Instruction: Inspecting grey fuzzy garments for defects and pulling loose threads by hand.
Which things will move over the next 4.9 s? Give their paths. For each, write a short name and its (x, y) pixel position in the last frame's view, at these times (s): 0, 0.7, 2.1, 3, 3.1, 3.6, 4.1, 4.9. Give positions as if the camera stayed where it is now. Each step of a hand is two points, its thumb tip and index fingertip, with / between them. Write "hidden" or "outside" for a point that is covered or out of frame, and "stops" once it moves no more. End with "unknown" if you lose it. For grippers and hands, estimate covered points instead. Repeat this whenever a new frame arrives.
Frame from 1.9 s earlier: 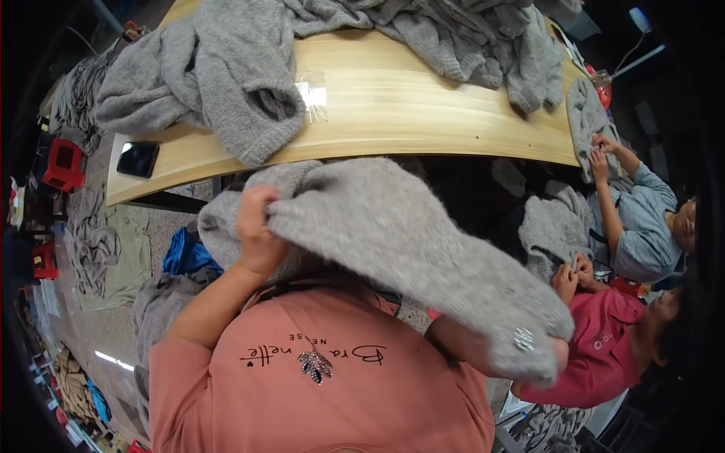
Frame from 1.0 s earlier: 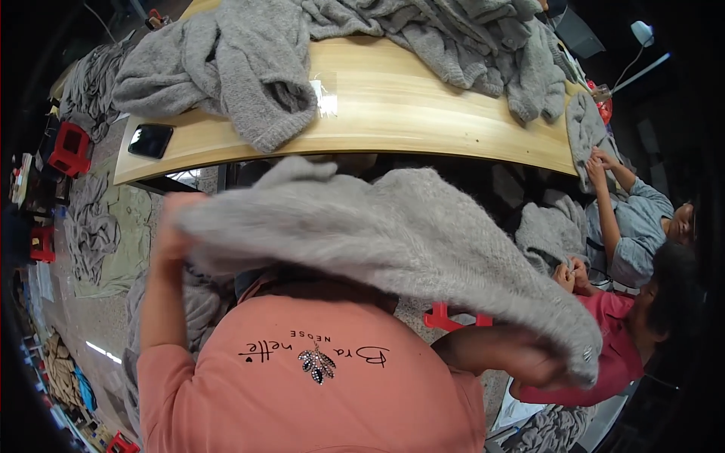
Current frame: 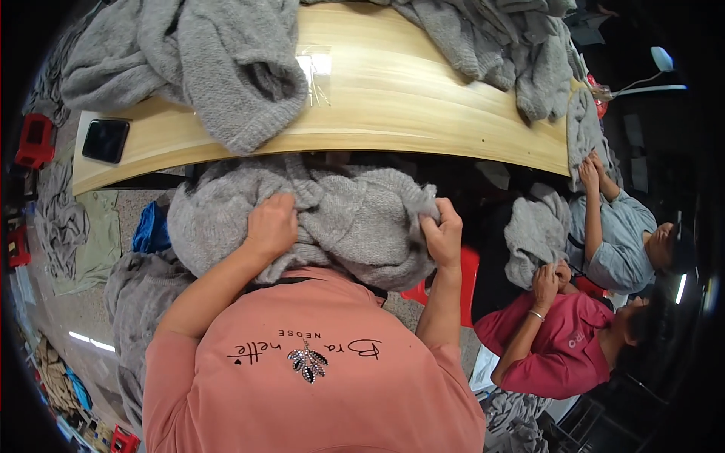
grey fuzzy knit sweater: (317, 219) (299, 223) (310, 214) (299, 207) (297, 207) (295, 208) (293, 212) (291, 205)
left hand: (296, 217)/(288, 203) (259, 198)/(260, 194) (289, 225)/(294, 218) (299, 219)/(302, 223) (296, 220)/(299, 222) (293, 231)/(296, 221) (279, 237)/(289, 226) (280, 222)/(287, 212)
right hand: (425, 219)/(428, 211) (371, 222)/(388, 195) (349, 219)/(356, 200) (317, 235)/(310, 224) (313, 232)/(308, 222) (315, 231)/(308, 224) (312, 238)/(302, 225) (311, 228)/(306, 217)

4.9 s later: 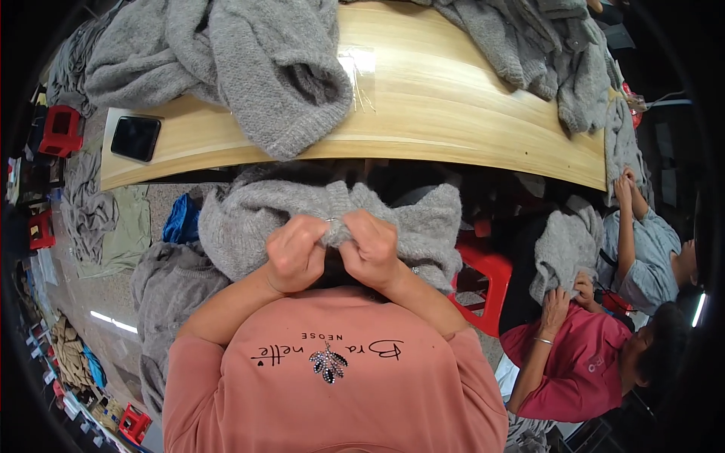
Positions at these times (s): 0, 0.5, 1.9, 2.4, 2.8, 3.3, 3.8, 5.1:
grey fuzzy knit sweater: (331, 215) (335, 225) (341, 222) (339, 213) (339, 209) (332, 210) (332, 206) (329, 234)
left hand: (318, 232)/(326, 223) (318, 212)/(321, 211) (317, 199)/(318, 197) (348, 239)/(351, 239) (344, 238)/(346, 232) (337, 236)/(339, 229) (333, 223)/(334, 220) (104, 247)/(95, 235)
right hand: (350, 239)/(345, 229) (392, 208)/(385, 202) (410, 234)/(405, 223) (360, 256)/(359, 247) (362, 235)/(358, 230) (355, 243)/(346, 221) (351, 231)/(349, 227) (461, 241)/(455, 234)

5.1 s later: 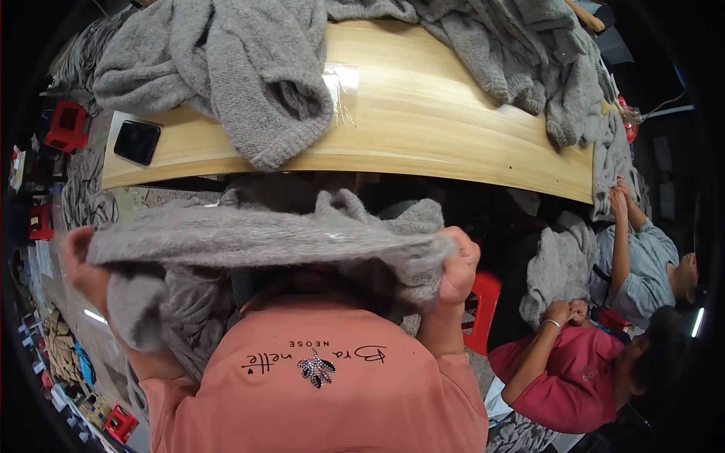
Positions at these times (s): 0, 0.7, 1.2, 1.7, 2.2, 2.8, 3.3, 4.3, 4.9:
grey fuzzy knit sweater: (300, 238) (339, 234) (320, 220) (326, 232) (328, 228) (324, 227) (319, 229) (313, 224) (317, 220)
left hand: (103, 237)/(96, 224) (336, 235)/(339, 229) (333, 241)/(332, 246) (325, 226)/(324, 230) (299, 195)/(307, 192) (300, 210)/(306, 204) (307, 212)/(310, 207) (325, 235)/(327, 232) (321, 237)/(323, 233)
right hand: (434, 251)/(427, 244) (423, 241)/(414, 233) (344, 238)/(347, 234) (383, 246)/(391, 239) (413, 262)/(415, 246) (421, 264)/(423, 251) (399, 247)/(394, 237) (341, 236)/(332, 231) (340, 242)/(330, 231)

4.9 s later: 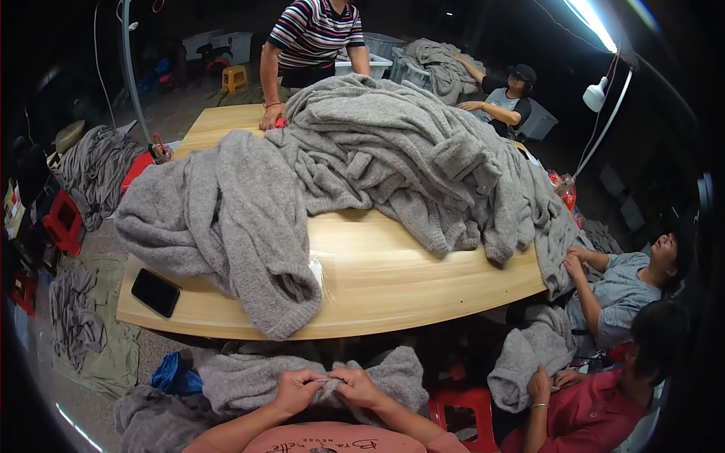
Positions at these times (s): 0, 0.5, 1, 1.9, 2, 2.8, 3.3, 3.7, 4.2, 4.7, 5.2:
grey fuzzy knit sweater: (317, 370) (316, 362) (313, 377) (321, 377) (321, 376) (316, 368) (335, 371) (351, 370) (343, 371) (321, 370) (318, 370)
left hand: (322, 383)/(323, 380) (321, 373)/(327, 368) (305, 375)/(306, 372) (301, 362)/(304, 358) (300, 358)/(303, 354) (337, 382)/(335, 387) (320, 383)/(321, 381) (304, 372)/(309, 366) (295, 377)/(301, 371) (314, 381)/(318, 377) (317, 385)/(318, 383)
right hand: (338, 384)/(328, 377) (337, 371)/(337, 368) (356, 372)/(355, 364) (366, 393)/(371, 379) (370, 394)/(374, 381) (344, 395)/(342, 387) (336, 395)/(334, 387) (325, 380)/(324, 372) (320, 383)/(320, 379) (331, 390)/(334, 386) (331, 386)/(335, 383)

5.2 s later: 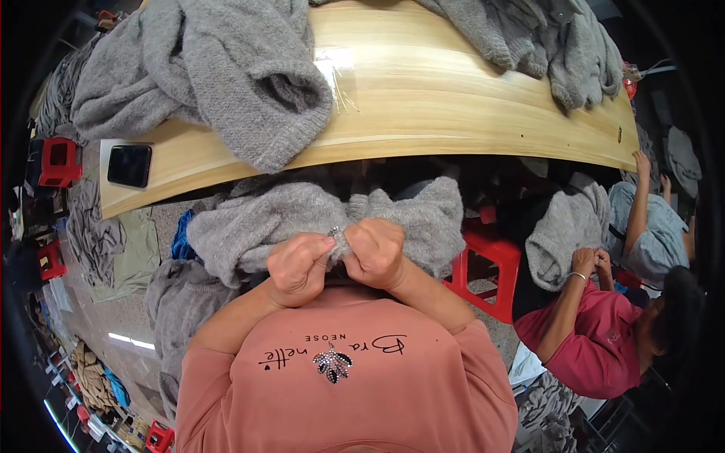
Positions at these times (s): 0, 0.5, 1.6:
left hand: (328, 244)/(328, 243) (311, 236)/(314, 232) (325, 231)/(327, 235)
right hand: (347, 243)/(353, 240) (362, 236)/(346, 216) (350, 251)/(341, 241)

